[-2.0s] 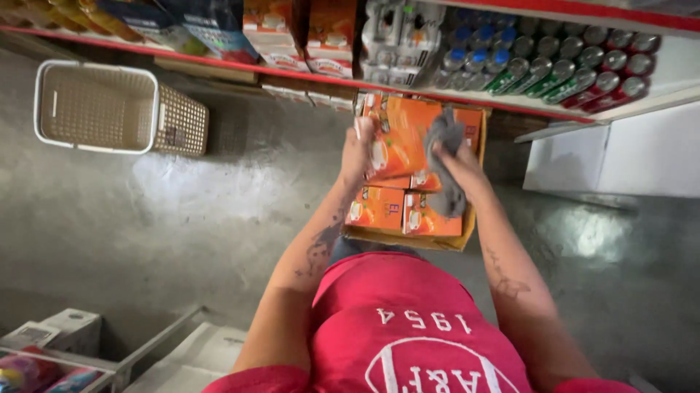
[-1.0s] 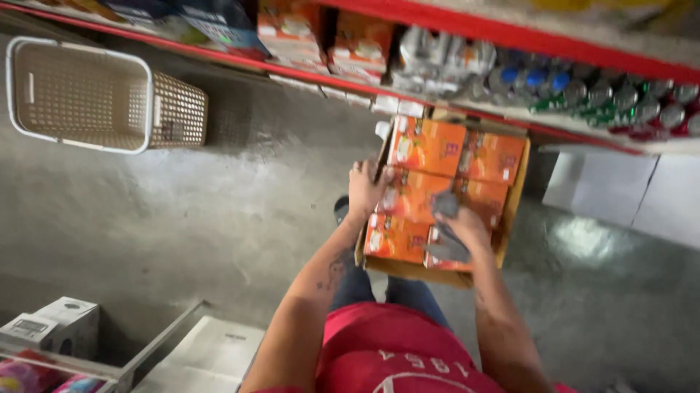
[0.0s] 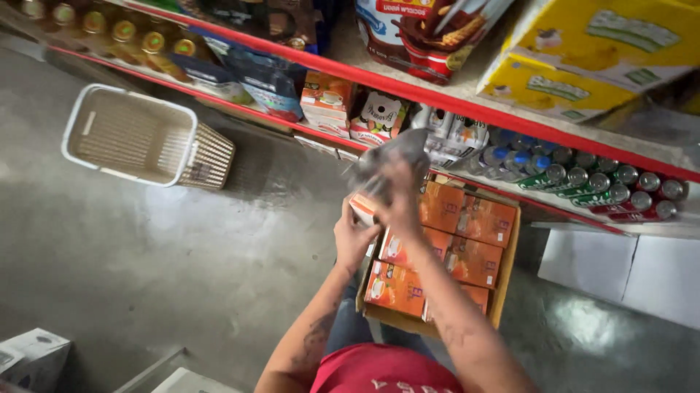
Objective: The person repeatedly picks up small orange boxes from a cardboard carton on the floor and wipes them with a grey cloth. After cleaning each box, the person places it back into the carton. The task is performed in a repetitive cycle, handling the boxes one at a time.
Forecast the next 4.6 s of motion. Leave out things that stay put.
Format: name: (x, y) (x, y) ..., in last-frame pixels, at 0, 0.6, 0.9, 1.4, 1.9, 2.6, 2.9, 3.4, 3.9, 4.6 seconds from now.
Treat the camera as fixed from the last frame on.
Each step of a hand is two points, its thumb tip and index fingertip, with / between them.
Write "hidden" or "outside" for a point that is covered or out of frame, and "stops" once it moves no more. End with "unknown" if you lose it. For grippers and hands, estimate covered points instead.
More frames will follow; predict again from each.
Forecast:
grey cloth: (392, 162) (490, 175) (481, 238) (436, 254) (395, 252) (450, 265) (410, 241) (370, 269) (479, 258) (436, 290)
small orange box with green sticker: (374, 199) (449, 254) (451, 308) (417, 263) (370, 250) (405, 295) (396, 299) (403, 268) (429, 312) (463, 266)
left hand: (388, 224)/(356, 193) (415, 245)/(402, 225) (395, 234)/(387, 225) (379, 225)/(413, 223) (342, 222)/(349, 212) (415, 284)/(400, 243) (406, 285)/(398, 250) (364, 231)/(389, 240) (392, 260)/(406, 253) (422, 231)/(412, 226)
right hand: (363, 190)/(378, 166) (468, 203)/(500, 181) (478, 261)/(468, 233) (434, 270)/(421, 256) (406, 264)/(400, 255) (455, 266)/(457, 260) (411, 244)/(431, 236) (362, 282)/(376, 274) (474, 260)/(477, 247) (463, 256)/(445, 247)

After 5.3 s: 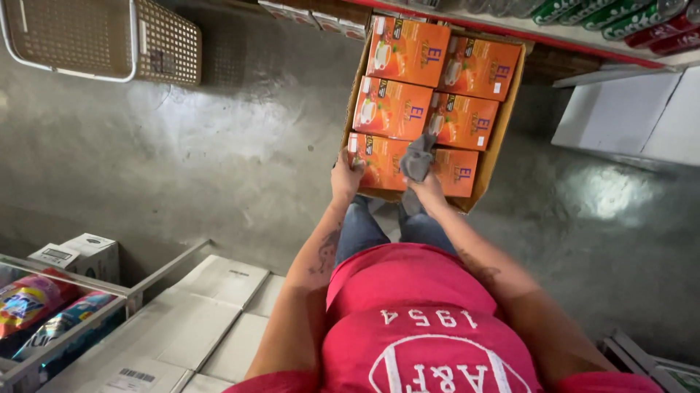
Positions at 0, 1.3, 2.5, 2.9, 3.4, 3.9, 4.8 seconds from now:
grey cloth: (417, 160) (430, 152) (414, 61) (408, 17) (462, 46) (473, 61) (446, 46)
small orange box with green sticker: outside outside (332, 30) (387, 74) (421, 53) (446, 30) outside
left hand: (362, 159)/(346, 147) (348, 110)/(332, 85) (341, 33)/(318, 11) (402, 94)/(389, 65) (419, 45)/(391, 34) (465, 54)/(400, 21) outside
right hand: (398, 176)/(413, 163) (420, 153)/(437, 128) (409, 42)/(424, 48) (406, 30)/outside (435, 80)/(462, 28) (457, 99)/(484, 62) outside

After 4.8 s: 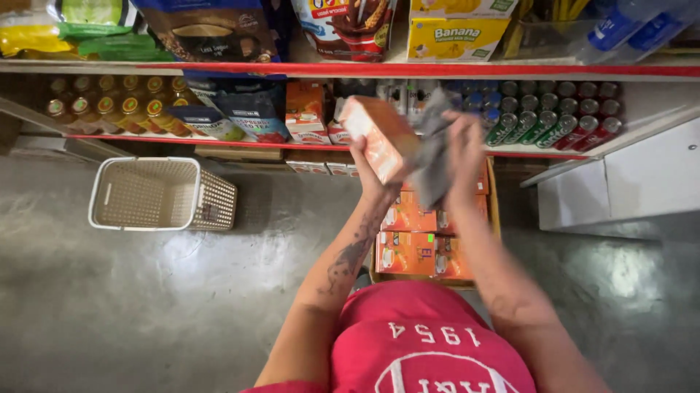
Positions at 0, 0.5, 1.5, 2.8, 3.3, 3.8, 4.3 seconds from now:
grey cloth: (432, 155) (443, 152) (537, 197) (371, 167) (403, 164) (432, 72) (479, 120)
small orange box with green sticker: (378, 138) (395, 145) (510, 191) (465, 174) stops
small orange box: (305, 107) (305, 107) (305, 107) (293, 111) (322, 125) (402, 110) (431, 135)
left hand: (367, 135)/(397, 129) (365, 133)/(406, 131) (487, 229)/(485, 173) (294, 123)/(291, 141) (313, 146)/(309, 139) (403, 137)/(373, 122) (401, 163)/(397, 128)
right hand: (455, 124)/(450, 119) (452, 165)/(447, 142) (523, 200)/(541, 178) (368, 151)/(373, 139) (401, 155)/(402, 148) (428, 98)/(429, 73) (459, 116)/(466, 102)

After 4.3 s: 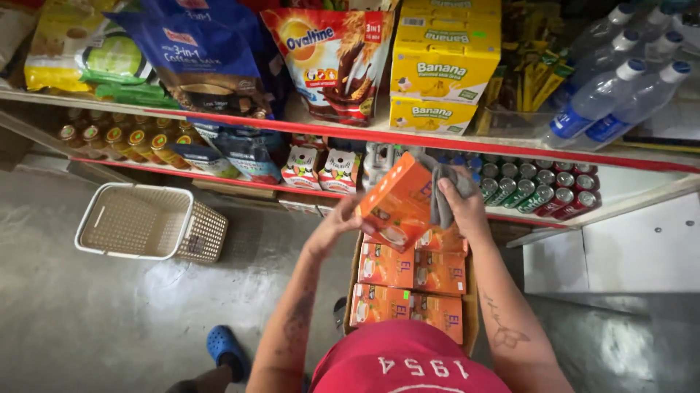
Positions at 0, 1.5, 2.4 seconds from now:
grey cloth: (448, 188) (439, 212) (433, 213)
small orange box: (398, 202) (411, 191) (398, 214)
left hand: (372, 223)/(374, 190) (409, 185)/(364, 161) (365, 203)/(395, 194)
right hand: (430, 183)/(438, 171) (409, 220)/(425, 208) (442, 229)/(447, 214)

